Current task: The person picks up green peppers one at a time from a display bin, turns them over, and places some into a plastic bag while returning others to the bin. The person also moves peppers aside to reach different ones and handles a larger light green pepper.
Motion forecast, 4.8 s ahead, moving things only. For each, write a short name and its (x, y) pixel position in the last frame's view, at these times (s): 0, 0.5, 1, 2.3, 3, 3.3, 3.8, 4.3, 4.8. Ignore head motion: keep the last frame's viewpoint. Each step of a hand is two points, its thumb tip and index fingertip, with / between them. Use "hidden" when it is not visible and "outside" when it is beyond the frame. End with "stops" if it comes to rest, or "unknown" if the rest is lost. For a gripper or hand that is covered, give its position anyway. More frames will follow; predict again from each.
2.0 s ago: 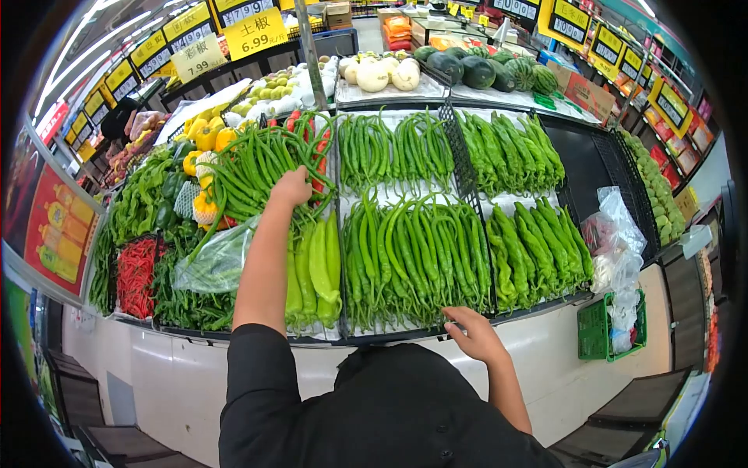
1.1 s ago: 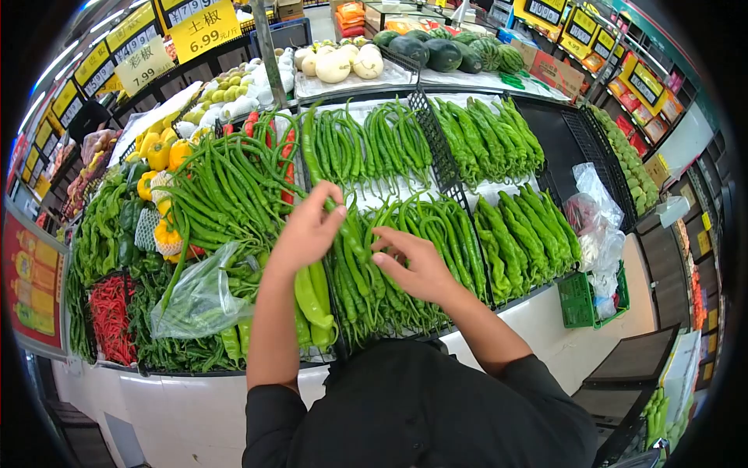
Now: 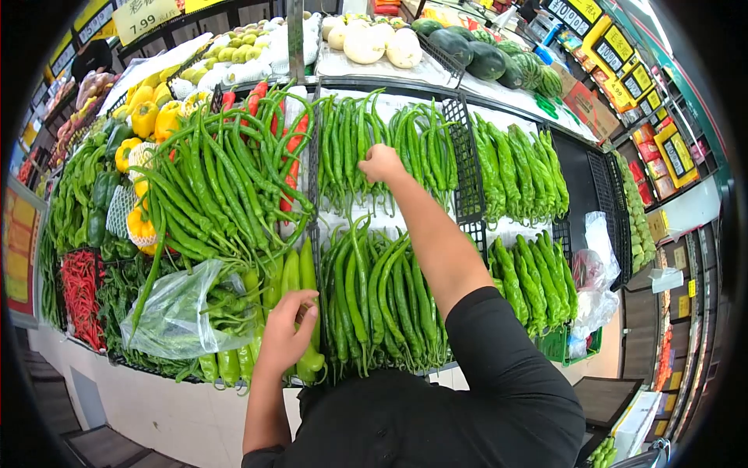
long green pepper: hidden hidden hidden (255, 249) (391, 208) (431, 127) (387, 138) hidden hidden
left hand: (315, 311)/(315, 295) (320, 309)/(322, 296) (269, 317)/(270, 300) (215, 177)/(209, 179) (329, 274)/(307, 223) (314, 314)/(316, 296) (303, 319)/(305, 305) (304, 318)/(305, 304) (126, 281)/(122, 272)
right hand: (362, 165)/(368, 169) (358, 173)/(370, 169) (426, 214)/(421, 199) (419, 348)/(412, 323) (404, 318)/(402, 313) (416, 176)/(419, 182) (380, 173)/(391, 179) (380, 182)/(395, 174) (495, 264)/(490, 251)

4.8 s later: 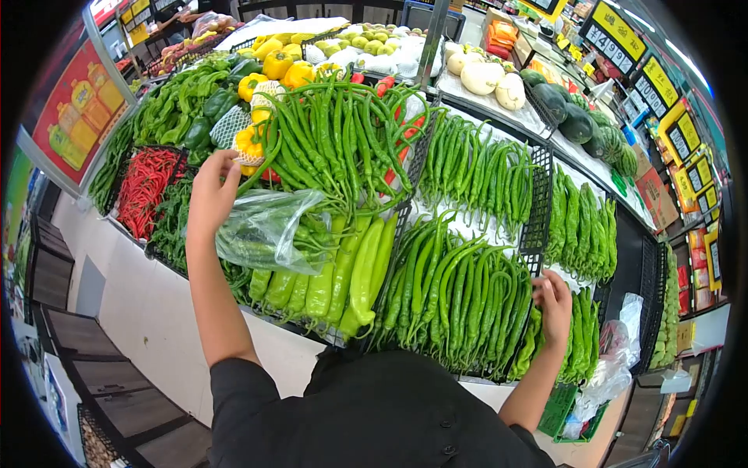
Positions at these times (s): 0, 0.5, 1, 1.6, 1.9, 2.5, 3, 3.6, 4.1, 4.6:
long green pepper: (259, 172) (246, 151) (414, 223) (565, 192) (530, 166) (519, 180) (515, 181) hidden hidden hidden
left hand: (238, 166)/(236, 158) (234, 173)/(224, 172) (427, 289)/(430, 270) (387, 270)/(393, 248) (354, 254)/(361, 245) (368, 242)/(374, 239) (367, 245)/(373, 242) (272, 212)/(279, 205) (303, 141)/(301, 131) (299, 138)/(291, 140)
right hand: (546, 281)/(544, 271) (536, 315)/(534, 304) (413, 338)/(415, 307) (524, 253)/(520, 256) (518, 187)/(514, 196) (511, 196)/(511, 204) (499, 210)/(508, 205) (534, 216)/(537, 204) (540, 333)/(545, 311) (528, 357)/(535, 335)

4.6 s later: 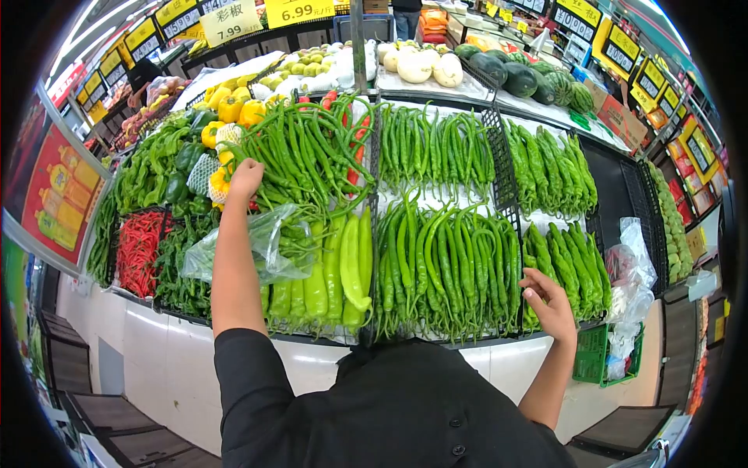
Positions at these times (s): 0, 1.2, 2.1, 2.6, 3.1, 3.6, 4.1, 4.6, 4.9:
long green pepper: (237, 154) (424, 186) (484, 147) hidden hidden hidden hidden hidden hidden
long green pepper: hidden hidden hidden hidden hidden (262, 190) (280, 117) (459, 205) (484, 140)
left hand: (263, 164)/(258, 169) (444, 258)/(446, 220) (375, 230)/(378, 214) (359, 233)/(361, 209) (269, 162)/(267, 161) (269, 176)/(266, 181) (294, 153)/(302, 157) (460, 258)/(466, 235) (414, 253)/(421, 237)
right hand: (527, 293)/(527, 272) (458, 244)/(456, 218) (483, 169)/(491, 164) (485, 168)/(494, 154) (516, 254)/(517, 239) (515, 271)/(516, 255) (473, 267)/(468, 252) (462, 265)/(463, 236) (493, 178)/(497, 166)

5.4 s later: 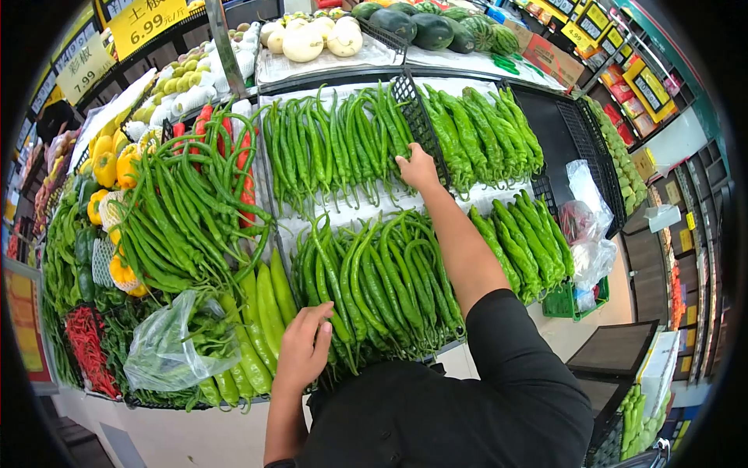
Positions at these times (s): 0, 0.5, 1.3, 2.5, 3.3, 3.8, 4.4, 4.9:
long green pepper: hidden hidden (141, 190) (361, 253) (398, 125) (382, 122) hidden hidden
left hand: (326, 325)/(329, 306) (316, 329)/(319, 313) (146, 199)/(137, 186) (350, 357)/(371, 347) (354, 348)/(366, 339) (321, 322)/(329, 314) (307, 337)/(314, 327) (145, 248)/(144, 242)
right hand: (398, 160)/(411, 149) (408, 172)/(417, 150) (478, 280)/(479, 254) (385, 347)/(370, 319) (400, 170)/(403, 175) (375, 155)/(386, 142) (386, 162)/(398, 147) (487, 250)/(488, 221)

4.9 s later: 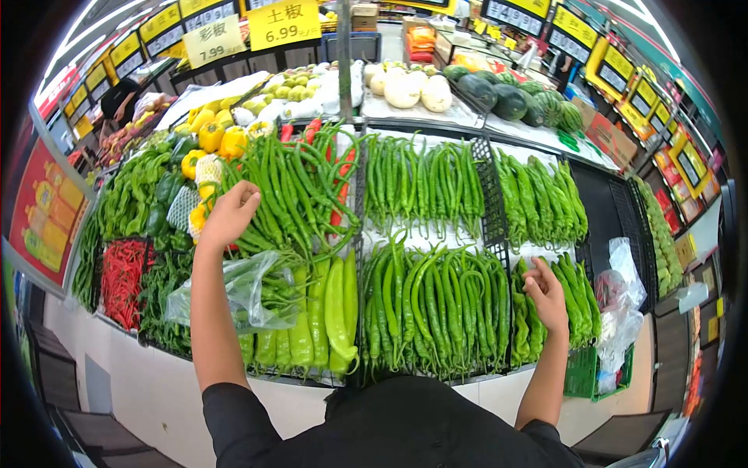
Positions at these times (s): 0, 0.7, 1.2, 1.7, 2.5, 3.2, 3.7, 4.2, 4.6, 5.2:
long green pepper: hidden (248, 187) (212, 147) (407, 229) (451, 165) (456, 166) (458, 171) hidden hidden hidden
left hand: (258, 197)/(255, 195) (268, 195)/(256, 199) (233, 167)/(231, 161) (435, 288)/(436, 271) (334, 282)/(334, 267) (337, 279)/(338, 272) (337, 279)/(341, 270) (301, 281)/(307, 268) (262, 200)/(258, 197) (270, 206)/(265, 193)
right hand: (528, 280)/(533, 259) (530, 327)/(535, 307) (524, 326)/(526, 305) (448, 312)/(425, 311) (452, 186)/(463, 180) (451, 195)/(464, 189) (451, 203)/(462, 200) (512, 221)/(509, 212) (544, 321)/(543, 307) (538, 348)/(541, 333)

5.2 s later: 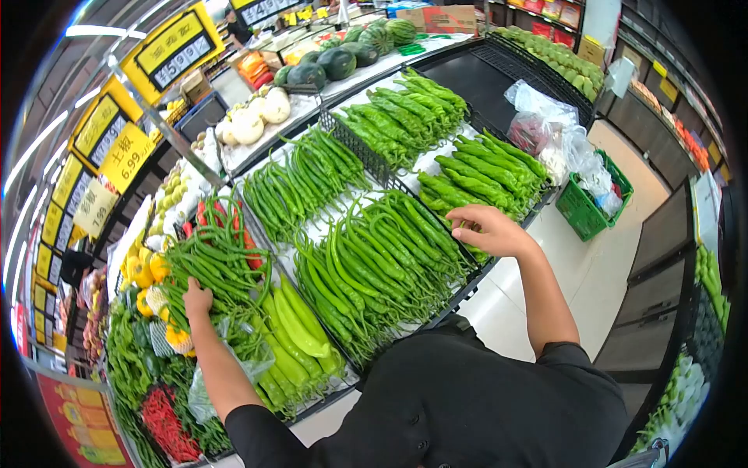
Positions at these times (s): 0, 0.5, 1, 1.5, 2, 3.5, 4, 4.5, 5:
long green pepper: (187, 292) (147, 266) (293, 237) (285, 271) (314, 147) (307, 160) hidden hidden hidden
pair of long green peppers: hidden hidden hidden hidden hidden hidden (190, 270) (147, 263) (115, 271)
left hand: (206, 291)/(197, 285) (167, 269)/(156, 262) (322, 250)/(315, 228) (282, 263)/(268, 244) (275, 323)/(255, 306) (184, 306)/(184, 300) (209, 271)/(200, 263) (174, 263)/(169, 263) (162, 254)/(151, 254)
right hand: (457, 233)/(451, 219) (468, 244)/(460, 229) (364, 297)/(347, 263) (364, 307)/(356, 300) (349, 174)/(342, 182) (330, 179)/(334, 172) (384, 250)/(380, 243) (381, 269)/(376, 262) (281, 287)/(257, 254)

